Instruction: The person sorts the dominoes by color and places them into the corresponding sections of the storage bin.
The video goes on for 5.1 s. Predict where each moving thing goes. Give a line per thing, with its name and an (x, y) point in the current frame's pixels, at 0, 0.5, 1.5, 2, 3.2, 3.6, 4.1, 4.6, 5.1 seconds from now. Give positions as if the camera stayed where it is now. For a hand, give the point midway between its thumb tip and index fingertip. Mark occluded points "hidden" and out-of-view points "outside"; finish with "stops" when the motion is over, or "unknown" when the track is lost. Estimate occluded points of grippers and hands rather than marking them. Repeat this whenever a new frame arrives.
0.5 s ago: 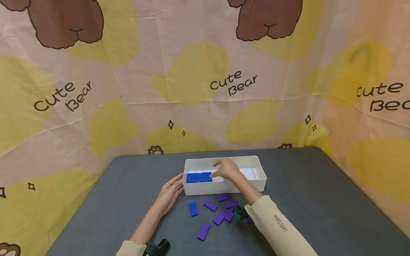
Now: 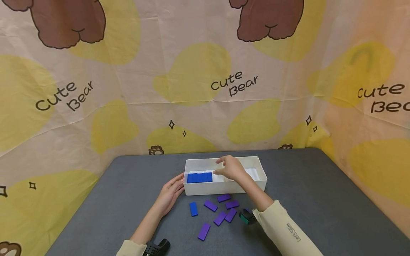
blue domino: (193, 209) (193, 209) (193, 209) (193, 209) (194, 210) (194, 208) (197, 202) (202, 196) (207, 189)
right hand: (213, 169) (210, 170) (195, 192) (192, 204) (191, 212) (193, 210) (196, 204) (201, 198) (205, 192)

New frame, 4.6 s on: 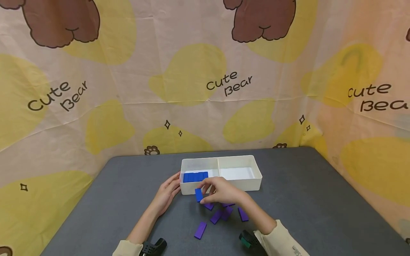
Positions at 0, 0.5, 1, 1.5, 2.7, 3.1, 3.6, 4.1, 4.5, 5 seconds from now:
blue domino: (199, 195) (203, 188) (207, 178) (212, 170) (211, 173) stops
right hand: (197, 197) (201, 191) (205, 180) (210, 173) (209, 175) stops

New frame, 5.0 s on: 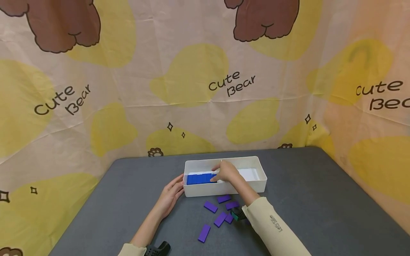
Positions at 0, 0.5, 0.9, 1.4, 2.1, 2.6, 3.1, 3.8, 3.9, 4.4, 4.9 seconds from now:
right hand: (210, 177) (211, 174) (214, 172) (224, 167) (245, 161) (258, 161) (260, 166) (261, 168) stops

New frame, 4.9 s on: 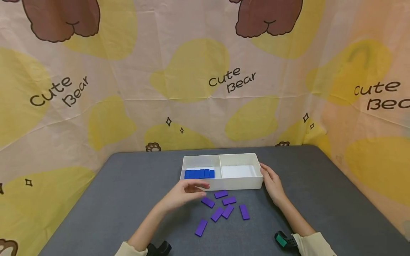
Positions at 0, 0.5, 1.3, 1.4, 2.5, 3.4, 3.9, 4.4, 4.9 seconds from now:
purple domino: (201, 228) (201, 228) (201, 228) (202, 228) (202, 218) (211, 204) (219, 192) (226, 180) (234, 172)
left hand: (205, 190) (207, 204) (201, 223) (201, 226) (202, 219) (211, 205) (218, 194) (225, 182) (233, 174)

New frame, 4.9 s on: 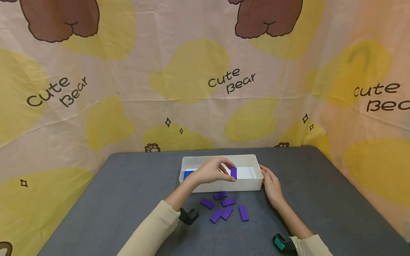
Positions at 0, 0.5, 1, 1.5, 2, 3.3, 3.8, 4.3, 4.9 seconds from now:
purple domino: (234, 173) (240, 166) (247, 164) (251, 165) (252, 167) (252, 171) stops
left hand: (233, 175) (240, 168) (246, 166) (250, 166) (251, 169) (251, 173) (251, 173) (251, 172) (247, 168)

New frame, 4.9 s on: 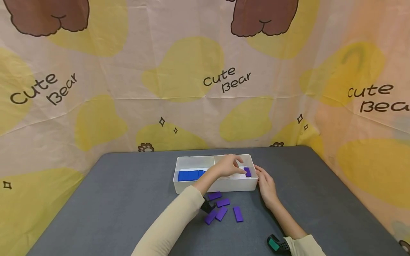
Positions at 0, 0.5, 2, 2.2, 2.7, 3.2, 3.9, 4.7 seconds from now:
left hand: (242, 168) (236, 161) (204, 188) (203, 193) (203, 202) (200, 204) (198, 212) (199, 211)

